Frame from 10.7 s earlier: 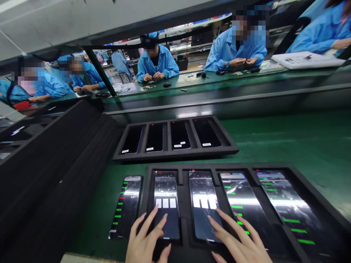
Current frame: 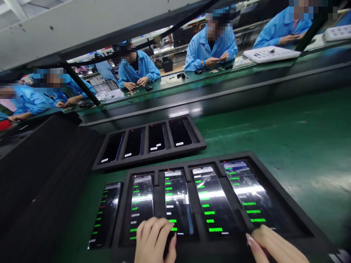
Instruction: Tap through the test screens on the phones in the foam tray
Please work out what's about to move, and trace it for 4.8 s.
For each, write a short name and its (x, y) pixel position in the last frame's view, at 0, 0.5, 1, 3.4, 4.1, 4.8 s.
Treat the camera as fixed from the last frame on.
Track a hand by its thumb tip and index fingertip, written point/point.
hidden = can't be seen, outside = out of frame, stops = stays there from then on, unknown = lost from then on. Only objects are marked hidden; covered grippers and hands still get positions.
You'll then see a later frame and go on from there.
left hand: (166, 232)/(173, 226) (164, 228)/(169, 216) (143, 229)/(148, 221) (124, 229)/(126, 216) (121, 235)/(124, 235) (119, 245)/(125, 242)

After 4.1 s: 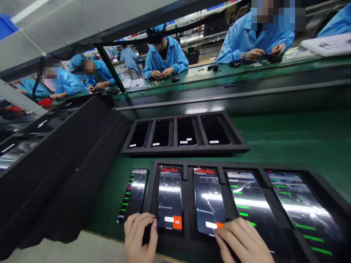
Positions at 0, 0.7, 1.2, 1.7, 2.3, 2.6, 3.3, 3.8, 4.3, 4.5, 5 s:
left hand: (150, 221)/(154, 222) (149, 230)/(155, 229) (155, 238)/(160, 232) (234, 252)/(241, 233) (256, 238)/(259, 214) (253, 248)/(257, 229) (261, 247)/(256, 221) (258, 250)/(261, 232) (243, 238)/(256, 248) (237, 235)/(248, 243) (237, 233)/(248, 242)

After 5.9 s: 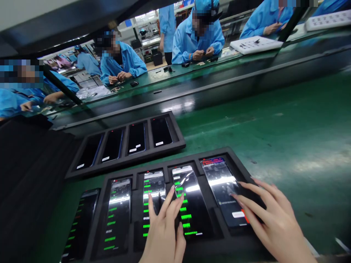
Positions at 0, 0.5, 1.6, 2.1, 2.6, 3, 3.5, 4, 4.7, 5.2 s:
left hand: (174, 221)/(184, 197) (172, 220)/(184, 194) (184, 223)/(187, 210) (182, 224)/(185, 217) (169, 239)/(181, 246) (176, 244)/(186, 248) (178, 244)/(187, 242) (187, 248)/(189, 241) (196, 212)/(187, 192) (197, 245)/(194, 229)
right hand: (247, 203)/(236, 196) (253, 203)/(241, 196) (257, 203)/(246, 198) (254, 238)/(237, 222) (257, 242)/(243, 224) (270, 239)/(259, 234) (269, 236)/(262, 240) (264, 232)/(258, 237) (225, 196)/(218, 179) (242, 229)/(234, 207)

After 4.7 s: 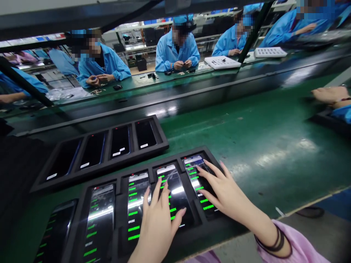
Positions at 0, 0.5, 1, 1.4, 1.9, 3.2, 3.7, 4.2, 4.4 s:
left hand: (178, 205)/(170, 188) (180, 235)/(177, 222) (185, 234)/(174, 213) (151, 222)/(145, 204) (127, 248)/(125, 234) (111, 249)/(118, 243) (120, 236)/(127, 233) (116, 238)/(124, 237) (116, 238)/(124, 238)
right hand: (202, 187)/(196, 174) (215, 213)/(208, 195) (210, 209)/(204, 190) (202, 211)/(195, 195) (175, 224)/(166, 209) (175, 217)/(168, 204) (173, 199)/(168, 185) (165, 162)/(169, 166) (165, 156)/(169, 165)

